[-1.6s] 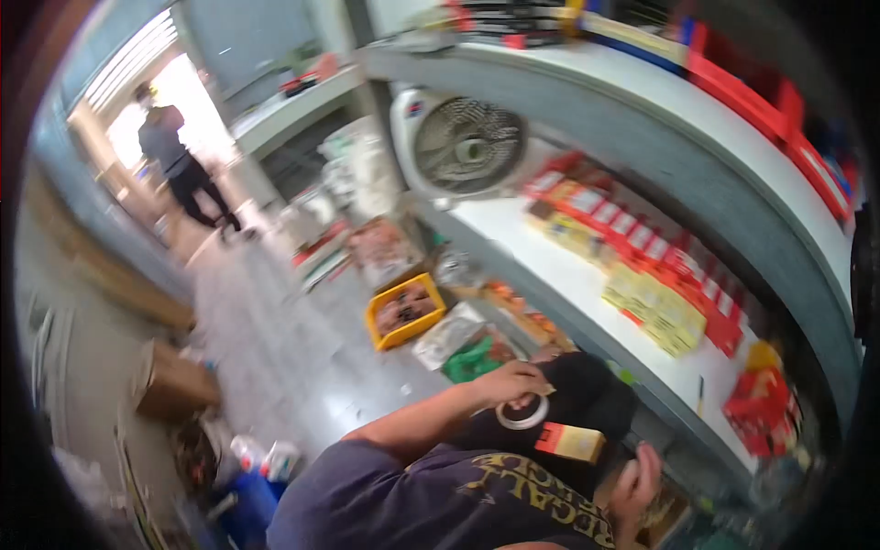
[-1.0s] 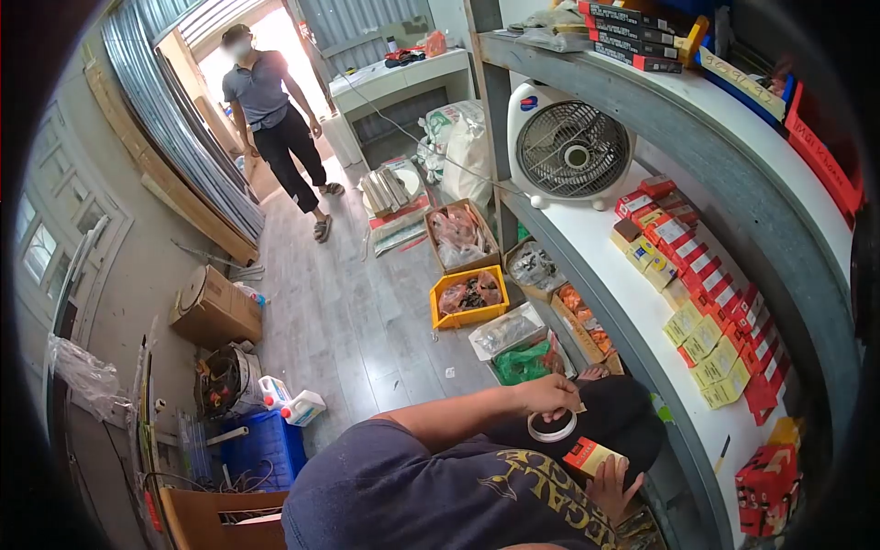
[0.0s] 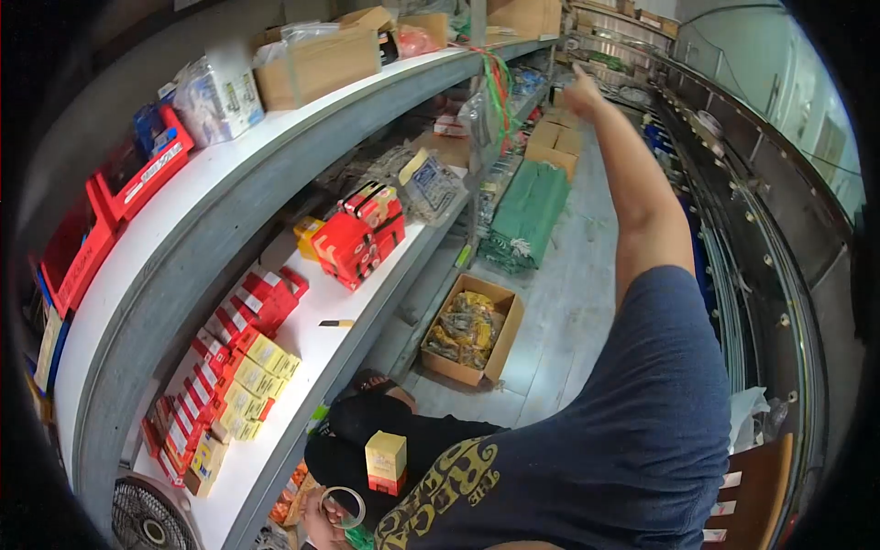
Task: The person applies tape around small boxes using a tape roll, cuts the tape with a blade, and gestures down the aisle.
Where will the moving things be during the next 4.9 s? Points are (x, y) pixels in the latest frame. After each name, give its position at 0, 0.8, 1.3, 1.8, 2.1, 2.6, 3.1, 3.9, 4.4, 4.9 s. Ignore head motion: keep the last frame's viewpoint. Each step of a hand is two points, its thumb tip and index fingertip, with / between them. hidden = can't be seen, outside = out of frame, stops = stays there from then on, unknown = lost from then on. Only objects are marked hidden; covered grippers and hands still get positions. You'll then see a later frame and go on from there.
orange and yellow box: (386, 463) (386, 463) (383, 464) (382, 464) (375, 452) (375, 468) (376, 474) (391, 480) (386, 488) (374, 482)
roll of clear tape: (344, 507) (345, 520) (351, 535) (353, 533) (354, 529) (365, 505) (364, 507) (364, 506) (372, 513) (365, 509)
left hand: (318, 493)/(324, 500) (329, 515)/(326, 507) (321, 526)/(328, 523) (324, 525)/(330, 522) (327, 520)/(332, 516) (334, 485)/(339, 480) (336, 486)/(341, 483) (340, 490)/(343, 489) (344, 494)/(346, 493) (327, 510)/(334, 493)
right hand: (567, 129)/(569, 112) (442, 275)/(428, 263) (384, 453)/(375, 428) (369, 459)/(361, 434) (362, 436)/(361, 438) (363, 447)/(367, 457) (370, 473)/(369, 458) (392, 475)/(365, 466) (390, 466)/(374, 472) (391, 464)/(349, 458)

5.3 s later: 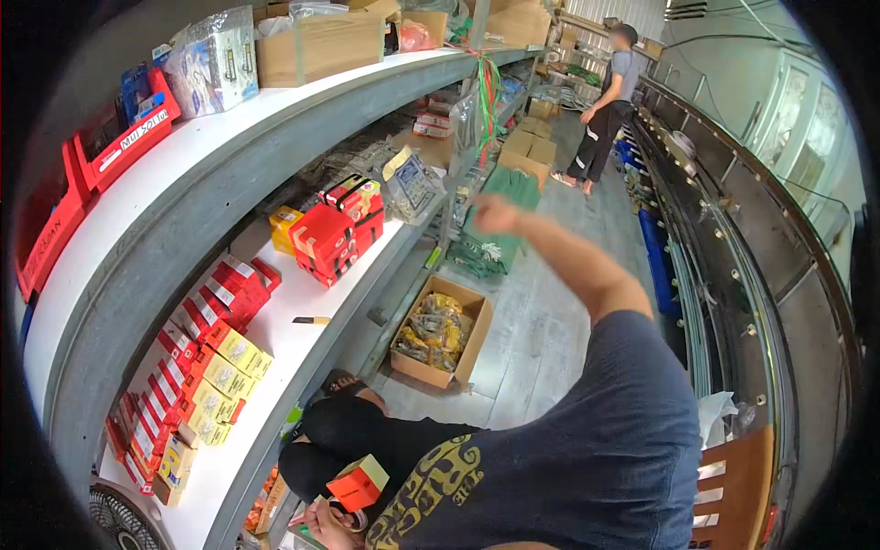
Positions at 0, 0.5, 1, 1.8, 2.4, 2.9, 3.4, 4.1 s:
left hand: (312, 520)/(308, 523) (312, 518)/(309, 526) (299, 522)/(300, 518) (301, 525)/(297, 510) (303, 519)/(321, 517) (311, 539)/(317, 530) (300, 527)/(296, 520) (304, 532)/(305, 537)
right hand: (476, 227)/(471, 212) (574, 121)/(582, 119) (564, 118)/(566, 110) (578, 95)/(574, 92) (571, 112)/(574, 108) (493, 242)/(483, 236) (555, 160)/(561, 156) (571, 112)/(572, 111)

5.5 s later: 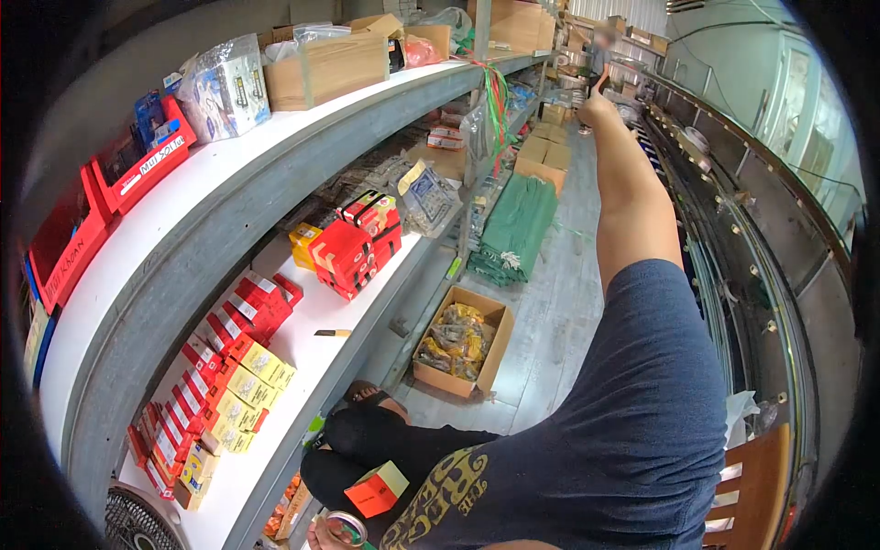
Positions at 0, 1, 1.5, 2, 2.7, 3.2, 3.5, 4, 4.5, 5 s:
left hand: (314, 531)/(328, 540) (317, 523)/(315, 529) (318, 533)/(311, 524) (317, 531)/(314, 532) (322, 528)/(323, 541) (329, 524)/(331, 527) (319, 525)/(322, 536) (314, 524)/(325, 536) (318, 522)/(313, 529) (306, 526)/(322, 537)
right hand: (585, 105)/(589, 102) (578, 99)/(572, 88) (576, 103)/(579, 92) (576, 108)/(578, 97) (569, 119)/(573, 111) (573, 116)/(573, 99) (571, 111)/(570, 93) (569, 113)/(572, 101) stops

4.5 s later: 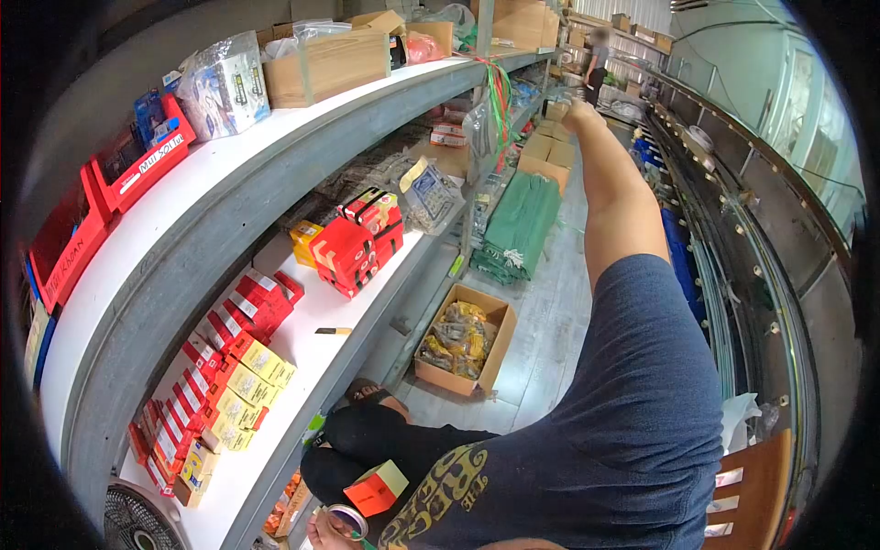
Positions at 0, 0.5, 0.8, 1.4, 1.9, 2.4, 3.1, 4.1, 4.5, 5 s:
left hand: (317, 521)/(311, 528) (304, 525)/(320, 536) (306, 520)/(323, 534) (307, 526)/(321, 539) (309, 538)/(324, 548) (317, 539)/(341, 546) (329, 527)/(350, 528) (341, 519)/(355, 515) (342, 518)/(353, 512) (340, 517)/(348, 510)
right hand: (571, 120)/(572, 99) (573, 115)/(576, 97) (578, 101)/(582, 88) (587, 98)/(591, 80) (588, 106)/(590, 101) (603, 122)/(608, 110) (459, 353)/(448, 346) (420, 447)/(405, 439) stops

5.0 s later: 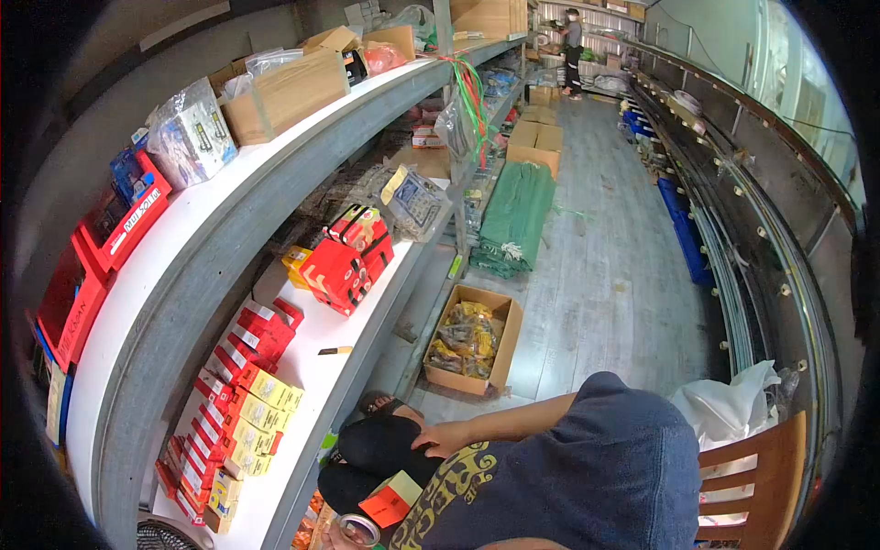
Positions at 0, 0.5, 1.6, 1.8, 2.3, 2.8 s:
left hand: (357, 530)/(364, 522) (350, 508)/(354, 499) (342, 520)/(338, 511) (342, 524)/(335, 514) (338, 522)/(332, 515) (335, 523)/(330, 518)
right hand: (428, 455)/(411, 449) (429, 457)/(409, 450) (549, 80)/(553, 75) (545, 89)/(550, 84) (545, 103)/(549, 99) (556, 111)/(560, 108)

